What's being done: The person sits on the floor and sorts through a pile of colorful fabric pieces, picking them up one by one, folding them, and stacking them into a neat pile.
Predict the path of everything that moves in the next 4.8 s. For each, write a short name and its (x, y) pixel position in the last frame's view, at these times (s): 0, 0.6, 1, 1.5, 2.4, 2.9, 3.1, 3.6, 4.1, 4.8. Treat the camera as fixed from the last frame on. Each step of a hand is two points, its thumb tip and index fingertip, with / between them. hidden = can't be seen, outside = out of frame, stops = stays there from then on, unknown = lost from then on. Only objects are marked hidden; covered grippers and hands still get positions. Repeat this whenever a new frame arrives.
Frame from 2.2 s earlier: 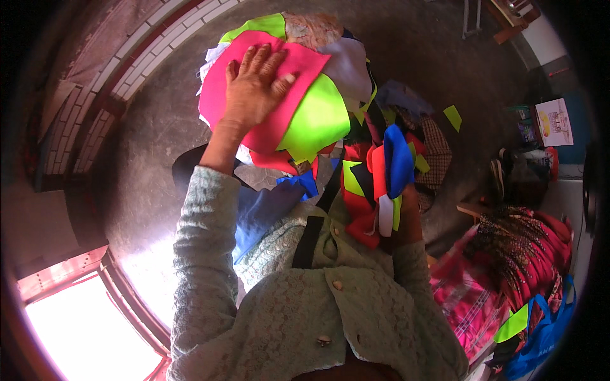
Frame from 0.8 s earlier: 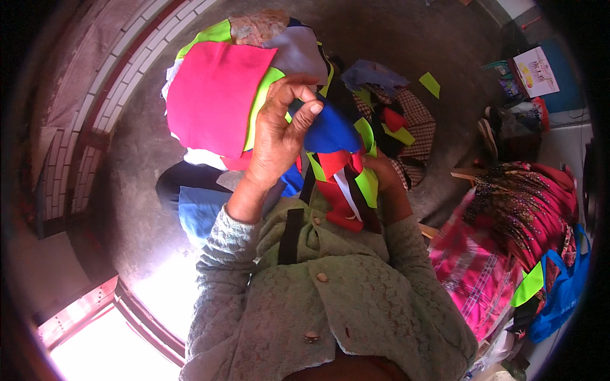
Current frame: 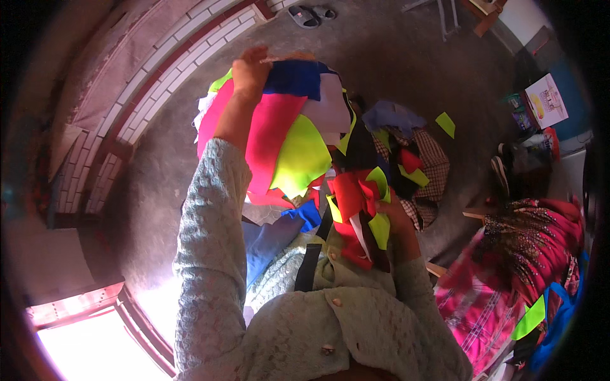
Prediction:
bunch of mixed fabric scraps: (362, 214) (362, 215) (362, 215) (366, 226) (365, 216) stops
royal blue fabric piece: (294, 79) (306, 80) (299, 88) stops
small red fabric piece: (348, 192) (348, 193) (347, 192) (365, 195) (332, 148) (359, 163) (350, 163) (349, 174) (296, 69) (290, 69)
left hand: (269, 58)/(265, 44) (289, 72)/(287, 57) (304, 91)/(293, 65) (364, 192)/(373, 178) (324, 140)/(328, 128) (332, 149)/(337, 143) (342, 163)/(348, 151) (343, 151)/(348, 149) (261, 40)/(269, 41) (261, 77)/(274, 72)

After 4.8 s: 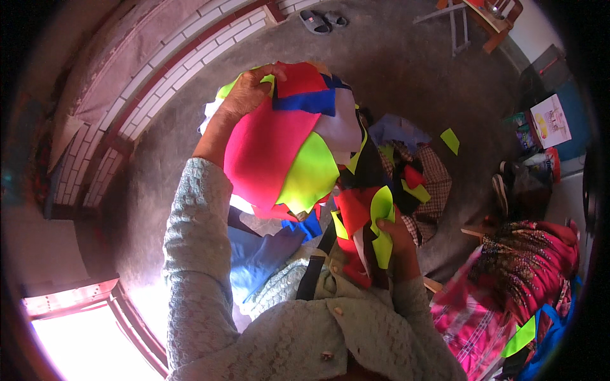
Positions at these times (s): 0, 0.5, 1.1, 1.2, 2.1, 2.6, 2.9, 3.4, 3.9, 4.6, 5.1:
bunch of mixed fabric scraps: (368, 232) (368, 233) (373, 234) (374, 234) (379, 237) (375, 245) (377, 243) (371, 237) (368, 233) (372, 235) (380, 236)
long orange-red fabric piece: (353, 210) (352, 205) (352, 200) (351, 197) (361, 204) (355, 209) (349, 209) (355, 162) (334, 131) (330, 127) (326, 122)
left hand: (268, 86)/(282, 81) (302, 136)/(312, 123) (344, 214)/(341, 205) (339, 211)/(338, 204) (360, 224)/(364, 203) (346, 221)/(351, 208) (337, 218)/(340, 205) (329, 154)/(332, 132) (308, 115)/(299, 101) (312, 129)/(305, 109) (345, 214)/(348, 203)
right hand: (378, 222)/(378, 203) (380, 216)/(377, 199) (383, 213)/(380, 199) (385, 213)/(381, 200) (389, 221)/(377, 201) (377, 228)/(376, 204) (383, 223)/(381, 211) (381, 222)/(377, 210) (380, 222)/(377, 209) (382, 220)/(378, 208) (389, 216)/(384, 207)

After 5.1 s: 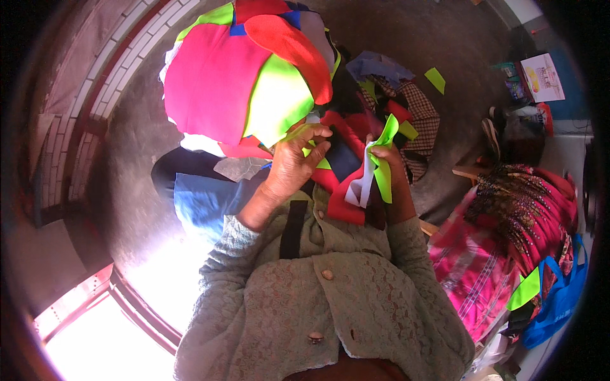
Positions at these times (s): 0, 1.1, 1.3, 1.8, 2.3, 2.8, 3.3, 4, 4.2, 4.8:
bunch of mixed fabric scraps: (367, 170) (377, 165) (374, 158) (380, 157) (387, 172) (361, 177) (363, 176) (369, 174) (384, 168) (394, 165)
dark navy fabric piece: (341, 157) (355, 156) (352, 150) (360, 153) (374, 161) (349, 160) (339, 155) (343, 156) (354, 162) (369, 150)
left hand: (325, 144)/(327, 131) (343, 147)/(342, 138) (347, 146)/(349, 139) (355, 150)/(358, 145) (377, 158)/(376, 148) (342, 133)/(345, 123) (315, 128)/(320, 126) (314, 128)/(317, 128) (321, 142)/(323, 130) (336, 173)/(327, 142)
right hand: (375, 147)/(369, 139) (380, 150)/(377, 133) (377, 146)/(374, 140) (382, 146)/(375, 137) (375, 154)/(372, 136) (357, 184)/(344, 145) (358, 168)/(354, 133) (363, 163)/(358, 127) (366, 159)/(360, 135) (398, 154)/(373, 145)

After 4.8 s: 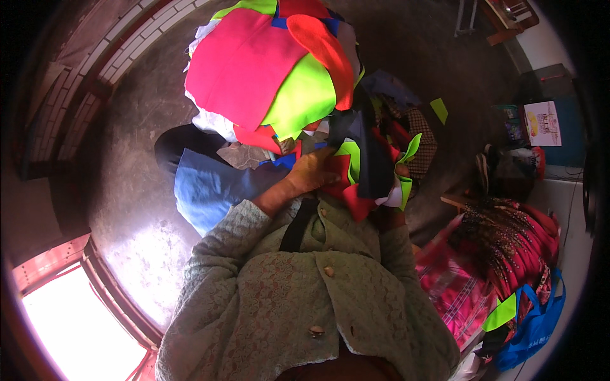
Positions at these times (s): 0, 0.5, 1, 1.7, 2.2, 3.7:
bunch of mixed fabric scraps: (394, 179) (386, 189) (392, 193) (382, 167) (376, 165) (365, 172)
dark navy fabric piece: (373, 162) (392, 153) (404, 158) (348, 157) (343, 167) (306, 164)
large red hemmed cloth: (348, 186) (358, 185) (378, 193) (363, 160) (350, 134) (345, 187)
left hand: (336, 179)/(333, 148) (333, 165)/(331, 151) (360, 181)/(366, 168) (333, 175)/(341, 158) (333, 164)/(332, 149) (279, 160)/(320, 137)
right hand: (399, 169)/(378, 157) (391, 165)/(372, 153) (388, 164)/(376, 150) (373, 159)/(363, 146) (373, 160)/(362, 146) (365, 152)/(362, 143)

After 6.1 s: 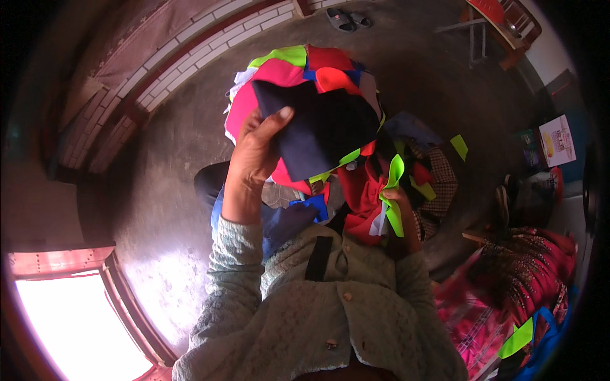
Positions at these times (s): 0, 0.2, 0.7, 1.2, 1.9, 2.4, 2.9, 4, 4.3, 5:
bunch of mixed fabric scraps: hidden (379, 202) (377, 201) (378, 201) (380, 200) (379, 200) (378, 201) (379, 214) (386, 211) (390, 209)
dark navy fabric piece: (319, 126) (366, 74) (339, 66) (327, 102) (324, 105) (324, 103) (327, 104) (321, 136) stops
large red hemmed cloth: hidden (359, 191) (357, 189) (357, 191) (358, 190) (358, 190) (358, 190) (359, 204) (357, 193) (350, 178)
left hand: (288, 111)/(294, 101) (346, 35)/(349, 34) (316, 61)/(320, 55) (317, 133)/(313, 118) (309, 163)/(302, 146) (318, 166)/(316, 156) (332, 165)/(334, 144) (361, 187)/(360, 186) (343, 176)/(349, 165) (319, 175)/(332, 156)

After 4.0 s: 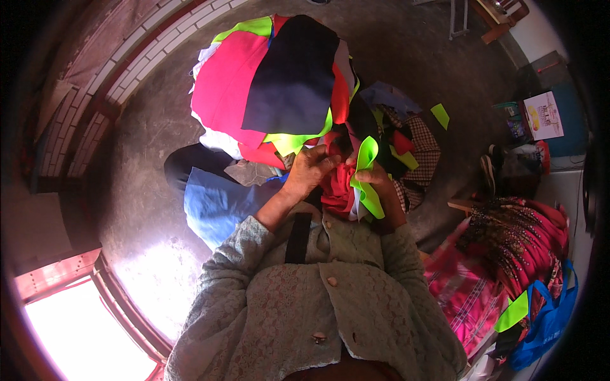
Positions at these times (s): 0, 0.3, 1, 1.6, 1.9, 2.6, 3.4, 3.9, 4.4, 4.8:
bunch of mixed fabric scraps: (360, 186) (367, 182) (372, 180) (370, 182) (364, 178) (365, 176) (365, 173) (372, 173) (375, 171) (376, 168)
large red hemmed cloth: (337, 176) (335, 165) (325, 149) (287, 135) (259, 116) (266, 59) (262, 57) stops
left hand: (338, 158)/(338, 157) (317, 147)/(323, 135) (290, 147)/(303, 126) (234, 154)/(249, 112) (202, 113)/(230, 72) (202, 45)/(205, 42) (212, 57)/(195, 45) (204, 74)/(202, 73) (210, 83)/(207, 82) (213, 85)/(211, 86)
right hand: (358, 174)/(349, 158) (366, 168)/(359, 155) (371, 165)/(362, 154) (371, 161)/(362, 153) (373, 161)/(363, 157) (371, 161)/(363, 158) (370, 161)/(362, 157) (376, 157)/(369, 155) stops

